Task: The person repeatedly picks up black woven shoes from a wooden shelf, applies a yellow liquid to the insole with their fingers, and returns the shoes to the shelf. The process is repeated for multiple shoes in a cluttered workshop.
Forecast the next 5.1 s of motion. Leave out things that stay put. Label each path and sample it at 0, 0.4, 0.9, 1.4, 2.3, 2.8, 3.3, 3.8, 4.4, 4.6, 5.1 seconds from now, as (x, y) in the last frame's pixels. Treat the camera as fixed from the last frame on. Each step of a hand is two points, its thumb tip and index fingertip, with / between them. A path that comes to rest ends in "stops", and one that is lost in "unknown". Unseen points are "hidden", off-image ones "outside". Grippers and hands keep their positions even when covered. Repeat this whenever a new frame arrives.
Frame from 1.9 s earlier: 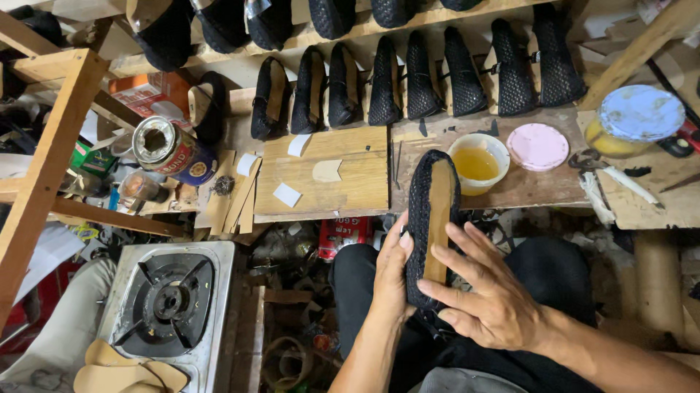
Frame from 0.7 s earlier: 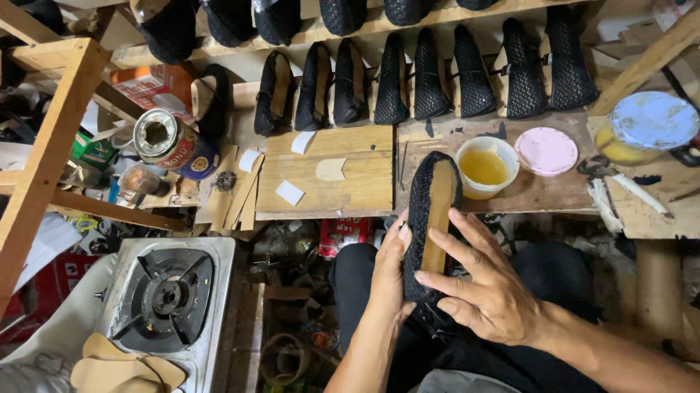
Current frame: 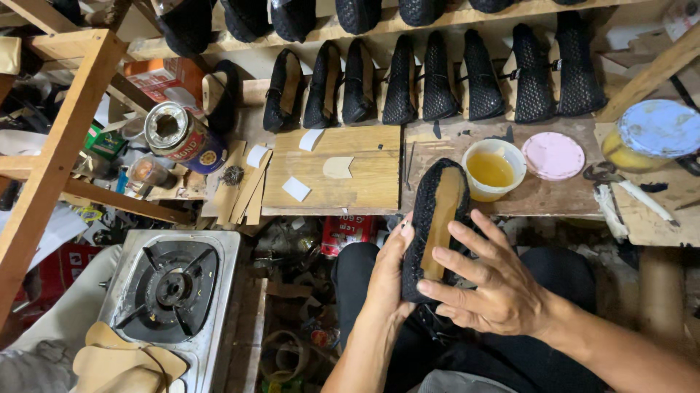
black woven shoe with tan sole: (436, 231) (426, 233) (435, 245) (429, 269) (428, 282) (421, 279) (417, 247) (431, 276) (317, 221) (252, 166) (227, 94)
left hand: (407, 229)/(425, 208) (397, 233)/(410, 205) (404, 264)/(413, 223) (396, 286)/(410, 242) (386, 296)/(414, 252) (384, 291)/(407, 251) (390, 259)/(403, 224) (400, 278)/(408, 244) (279, 258)/(296, 231) (225, 200)/(230, 181) (204, 102)/(208, 92)
right hand: (442, 312)/(424, 293) (448, 331)/(430, 306) (446, 301)/(427, 273) (463, 233)/(455, 215) (457, 273)/(443, 230) (456, 242)/(442, 215) (436, 333)/(419, 302) (521, 223)/(486, 189) (573, 165)/(579, 137) (578, 159)/(591, 140) (566, 157)/(589, 124)

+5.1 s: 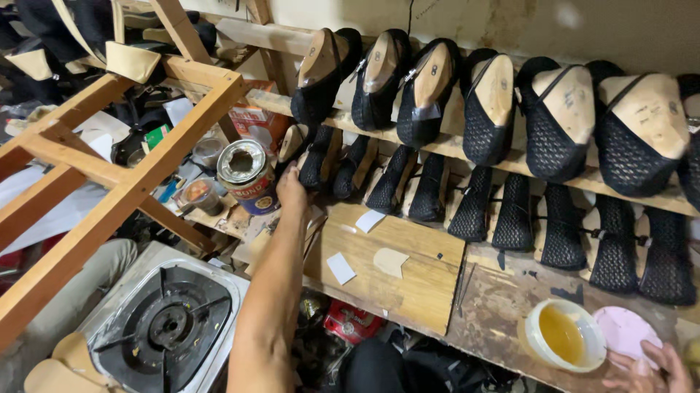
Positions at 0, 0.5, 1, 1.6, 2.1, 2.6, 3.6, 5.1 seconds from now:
black woven shoe with tan sole: (318, 158) (322, 149) (382, 193) stops
black woven shoe with tan sole: (293, 145) (293, 145) (293, 145) (297, 141) (292, 138) (322, 218) outside outside
left hand: (291, 155)/(296, 146) (293, 150)/(303, 150) (308, 174)/(293, 168) (303, 145)/(285, 119) (295, 121)/(289, 124) (303, 259)/(302, 233) (491, 389)/(504, 354) outside/(538, 372)
right hand: (647, 347)/(677, 319) (632, 337)/(658, 325) (620, 336)/(641, 326) (609, 332)/(630, 324) (607, 340)/(628, 331) (615, 355)/(635, 344) (558, 355)/(572, 339) outside

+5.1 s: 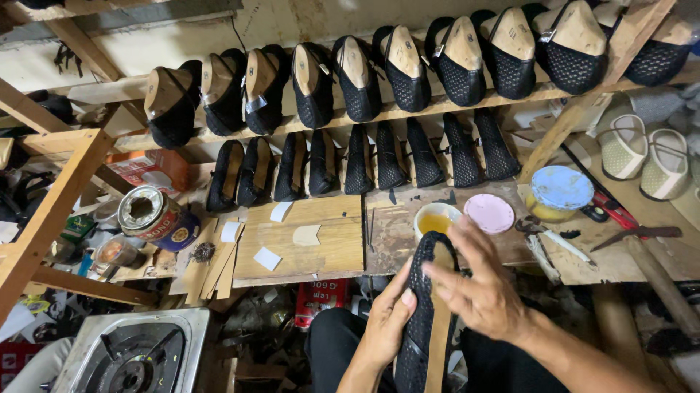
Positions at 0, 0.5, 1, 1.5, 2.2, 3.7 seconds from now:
black woven shoe with tan sole: (428, 314) (424, 322) (395, 288) (408, 298) (412, 310) (405, 289)
left hand: (413, 294)/(413, 261) (407, 289)/(412, 261) (374, 268)/(378, 249) (385, 274)/(388, 246) (395, 285)/(398, 258) (386, 278)/(384, 249)
right hand: (441, 284)/(427, 264) (438, 300)/(423, 284) (435, 254)/(437, 226) (431, 320)/(412, 286) (424, 318)/(409, 303) (427, 334)/(405, 316)

